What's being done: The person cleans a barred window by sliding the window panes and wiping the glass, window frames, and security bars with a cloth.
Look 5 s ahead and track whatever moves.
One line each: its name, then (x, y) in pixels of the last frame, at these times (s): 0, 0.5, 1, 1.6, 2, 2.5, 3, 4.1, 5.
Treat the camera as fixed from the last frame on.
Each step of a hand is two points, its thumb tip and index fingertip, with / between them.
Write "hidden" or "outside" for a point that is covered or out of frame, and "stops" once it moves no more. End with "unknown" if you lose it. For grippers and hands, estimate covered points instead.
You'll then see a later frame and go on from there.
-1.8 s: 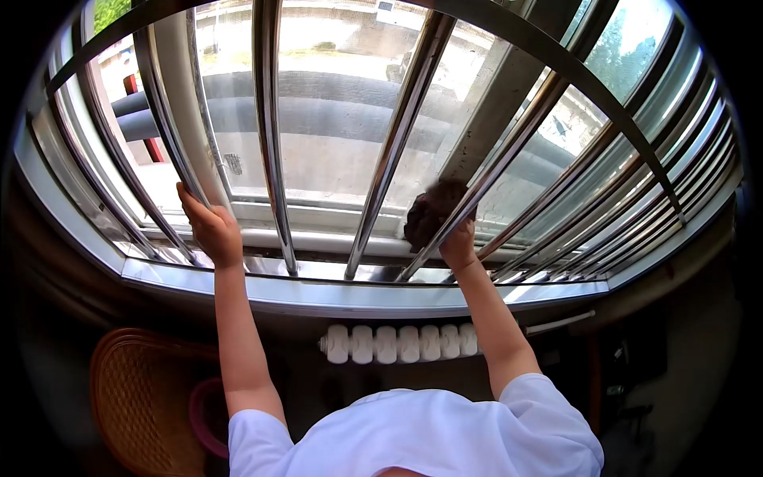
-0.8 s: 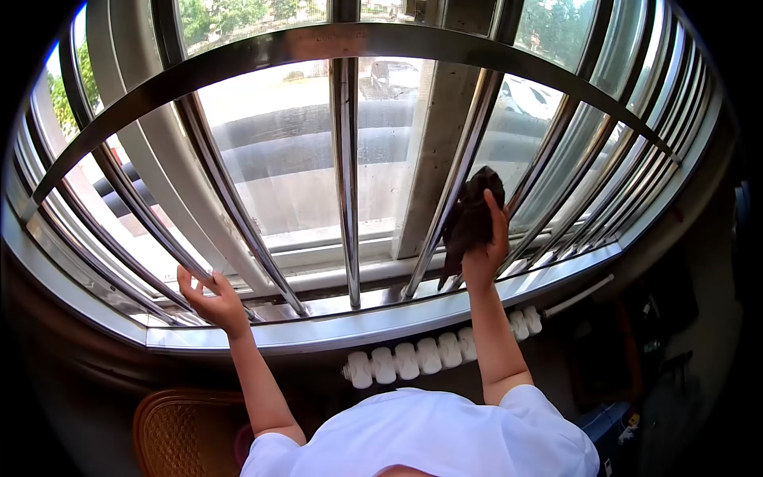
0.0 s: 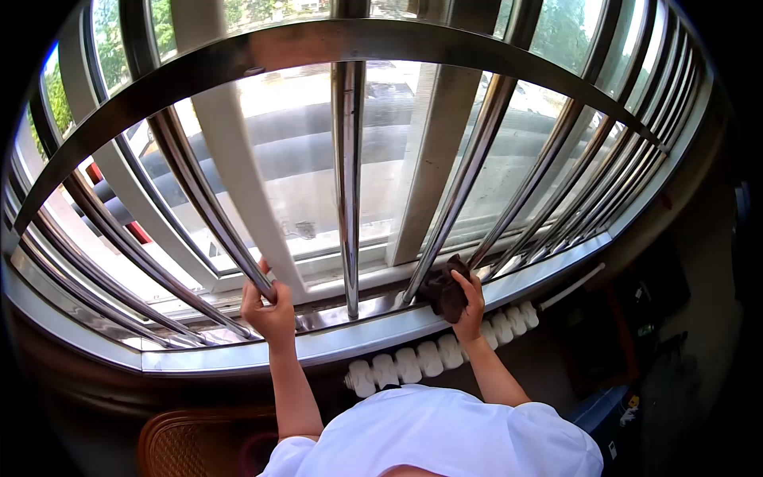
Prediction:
dark brown cloth: (446, 290) (466, 286) (551, 235) (546, 250) (505, 238) (525, 228) (540, 163) (545, 122) (509, 64)
white-framed sliding window pane with sticker: (364, 155) (490, 149) (515, 145) (543, 141) stops
left hand: (278, 284)/(271, 270) (419, 312)/(396, 275) unknown
right hand: (448, 289)/(453, 270) (460, 289)/(476, 268) (540, 234)/(561, 221) (556, 250)/(569, 234) (518, 233)/(512, 224) (505, 235)/(511, 218) (515, 170)/(523, 156) (519, 114)/(528, 101) (500, 90)/(507, 59)

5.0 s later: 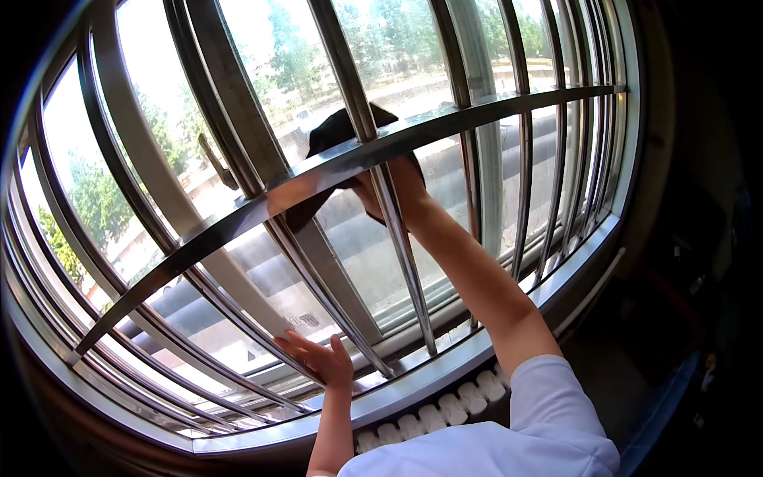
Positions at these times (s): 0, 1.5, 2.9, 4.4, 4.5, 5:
dark brown cloth: (346, 149) (427, 258) (427, 193) (493, 200) (495, 177) (500, 229)
right hand: (352, 178)/(338, 149) (423, 264)/(422, 248) (415, 175)/(414, 180) (498, 179)/(501, 173) (478, 167)/(481, 153) (483, 216)/(490, 207)

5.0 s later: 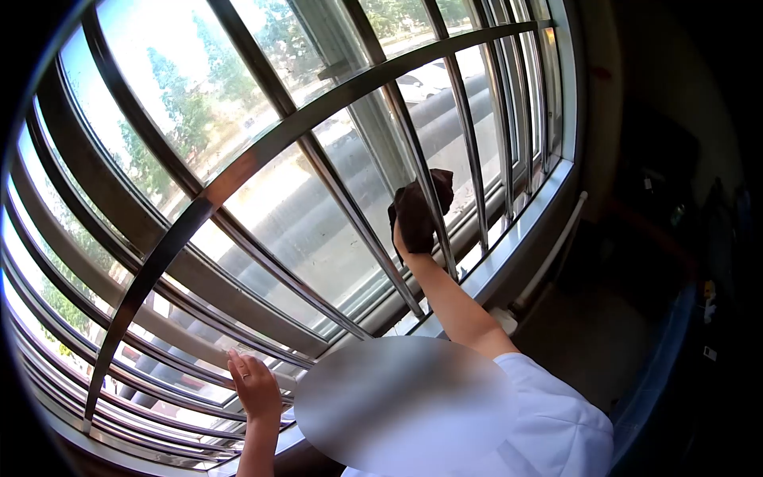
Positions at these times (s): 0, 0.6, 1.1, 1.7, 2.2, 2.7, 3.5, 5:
dark brown cloth: (418, 212) (456, 290) (535, 229) (547, 170) (551, 160) (525, 178) (433, 184) (406, 129)
white-framed sliding window pane: (441, 125) (441, 125) (441, 125) (441, 125) (443, 108) (452, 103) stops
left hand: (269, 373)/(248, 355) (302, 369)/(301, 365) (453, 344)/(463, 330) (534, 205)/(516, 169) (509, 191)/(475, 145) (516, 218)/(519, 205) (457, 184)/(417, 169) (458, 181)/(421, 173)
right hand: (396, 203)/(403, 191) (438, 273)/(434, 268) (525, 212)/(526, 197) (534, 158)/(531, 150) (538, 146)/(535, 140) (502, 173)/(499, 164) (434, 184)/(420, 185) (413, 124)/(401, 118)

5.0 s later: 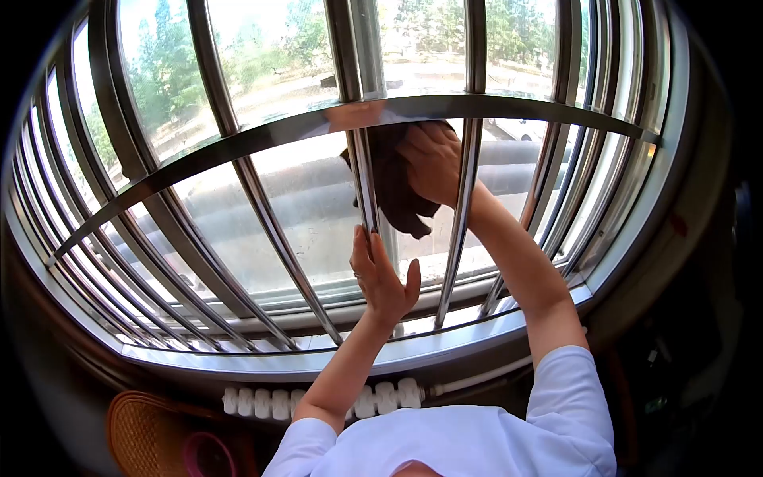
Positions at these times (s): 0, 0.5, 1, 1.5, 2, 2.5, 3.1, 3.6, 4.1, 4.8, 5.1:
dark brown cloth: (393, 174) (396, 191) (436, 204) (405, 219) (414, 160) (407, 155) (470, 117) (476, 180) (423, 89) (399, 180) (444, 75)
right hand: (406, 172)/(394, 161) (403, 189)/(383, 178) (427, 209)/(432, 183) (413, 218)/(401, 200) (439, 128)/(437, 101) (428, 140)/(425, 120) (467, 114)/(462, 107) (461, 160)/(451, 150) (433, 104)/(409, 88) (417, 175)/(401, 160) (443, 97)/(450, 72)

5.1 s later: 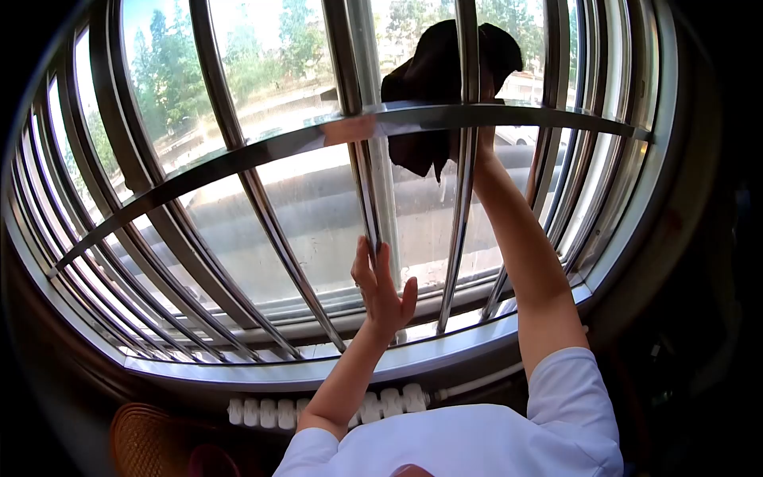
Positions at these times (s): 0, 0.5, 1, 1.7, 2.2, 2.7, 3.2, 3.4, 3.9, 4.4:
dark brown cloth: (439, 86) (431, 257) (437, 292) (448, 269) (452, 332) (443, 338) (430, 287) (407, 276) (406, 287) (425, 301)
left hand: (415, 277)/(380, 244) (405, 301)/(373, 267) (406, 315)/(376, 287) (406, 331)/(390, 308) (453, 358)/(429, 326) (441, 343)/(423, 333) (433, 300)/(440, 291) (413, 281)/(411, 272) (416, 282)/(398, 271) (422, 299)/(414, 287)
right hand: (438, 108)/(444, 82) (445, 257)/(434, 242) (444, 281)/(444, 281) (462, 278)/(462, 265) (451, 344)/(446, 327) (469, 355)/(462, 328) (461, 352)/(452, 350) (462, 351)/(454, 349) (482, 349)/(475, 348) (561, 273)/(560, 265)

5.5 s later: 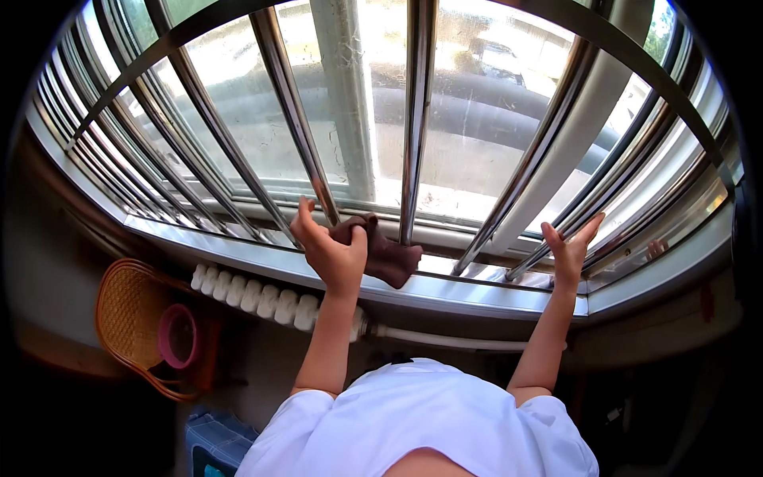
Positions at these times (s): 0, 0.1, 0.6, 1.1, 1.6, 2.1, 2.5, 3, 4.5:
dark brown cloth: (379, 249) (360, 249) (349, 238) (377, 252) (511, 308) (513, 302) (425, 244) (474, 282) (471, 280)
white-framed sliding window pane: (465, 119) (465, 119) (465, 119) (465, 119) (465, 119) (465, 119) (473, 82) (474, 101) (450, 120)
left hand: (349, 225)/(312, 197) (337, 219)/(313, 194) (340, 219)/(332, 202) (372, 255)/(375, 236) (509, 280)/(506, 223) (516, 264)/(511, 211) (482, 237)/(476, 185) (500, 235)/(488, 208) (480, 251)/(481, 223)
right hand: (543, 224)/(600, 214) (546, 225)/(599, 212) (547, 228)/(599, 208) (548, 255)/(569, 245) (581, 246)/(591, 232) (611, 207)/(598, 193) (614, 194)/(596, 179) (606, 190)/(593, 176) (508, 190)/(521, 185)

